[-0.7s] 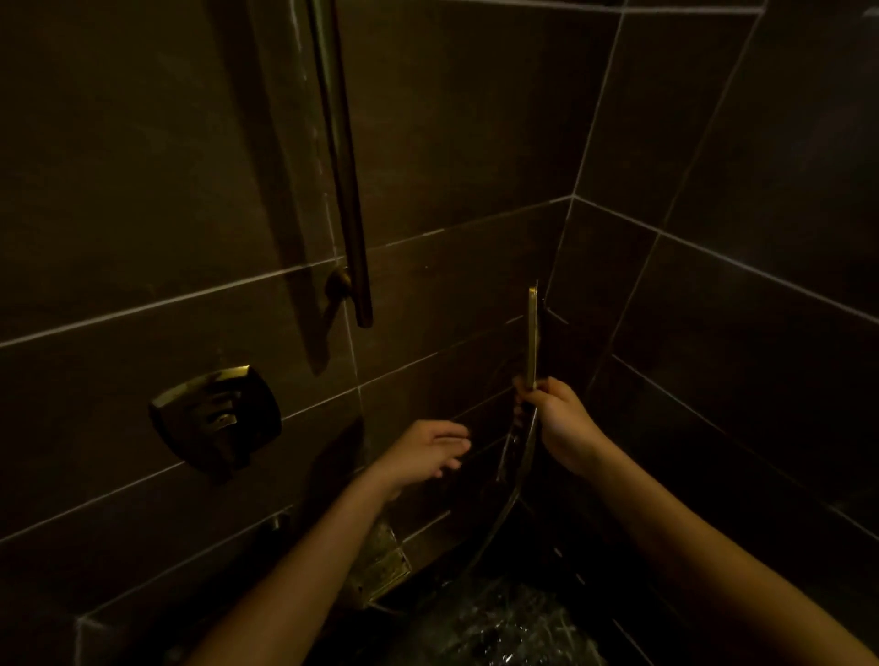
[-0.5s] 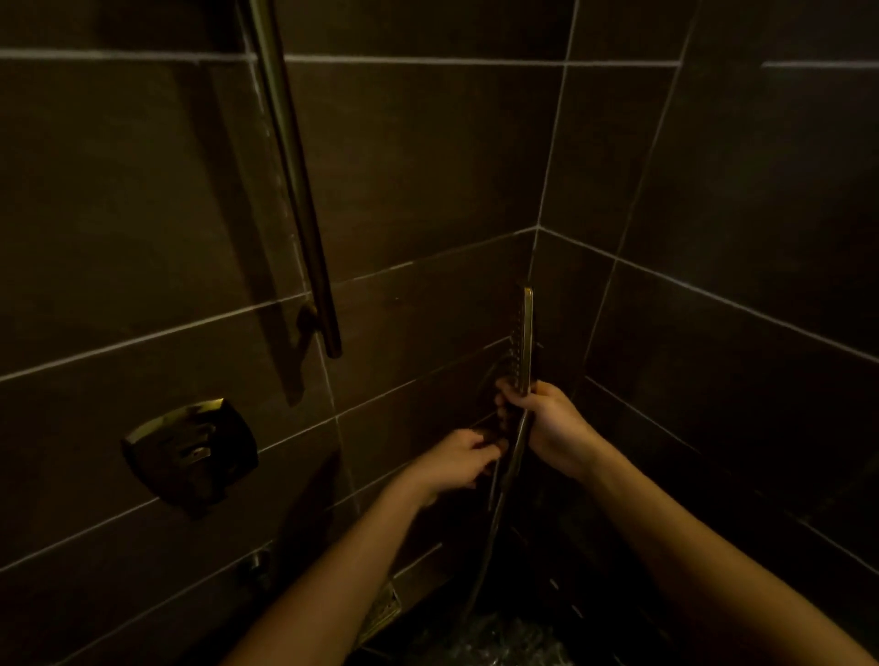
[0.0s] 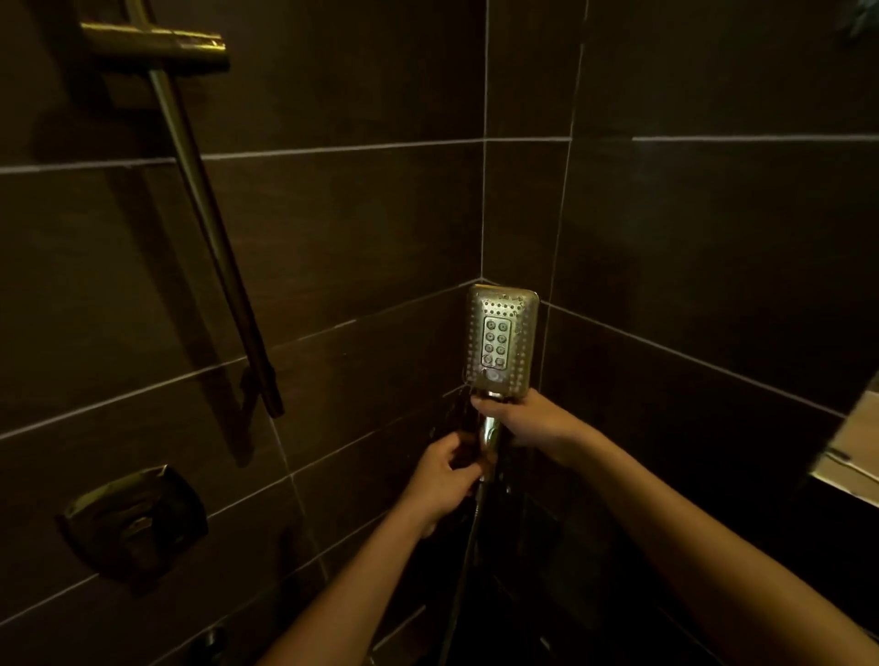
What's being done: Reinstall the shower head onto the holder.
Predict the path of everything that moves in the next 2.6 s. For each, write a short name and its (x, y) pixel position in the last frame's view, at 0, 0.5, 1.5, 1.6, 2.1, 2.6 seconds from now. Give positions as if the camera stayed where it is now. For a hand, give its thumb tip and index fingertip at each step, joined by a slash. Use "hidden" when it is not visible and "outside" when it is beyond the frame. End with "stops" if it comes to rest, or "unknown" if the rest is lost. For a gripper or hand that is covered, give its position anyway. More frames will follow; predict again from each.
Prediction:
rectangular chrome handheld shower head: (496, 373) (457, 328) (282, 9) outside outside outside
left hand: (491, 461)/(494, 442) (454, 407)/(454, 394) (137, 84)/(132, 3) (136, 102)/(134, 8) (135, 112)/(133, 5) (137, 121)/(135, 10)
right hand: (472, 396)/(469, 392) (445, 359)/(439, 359) (298, 66)/(290, 67) (282, 28)/(270, 25) outside outside

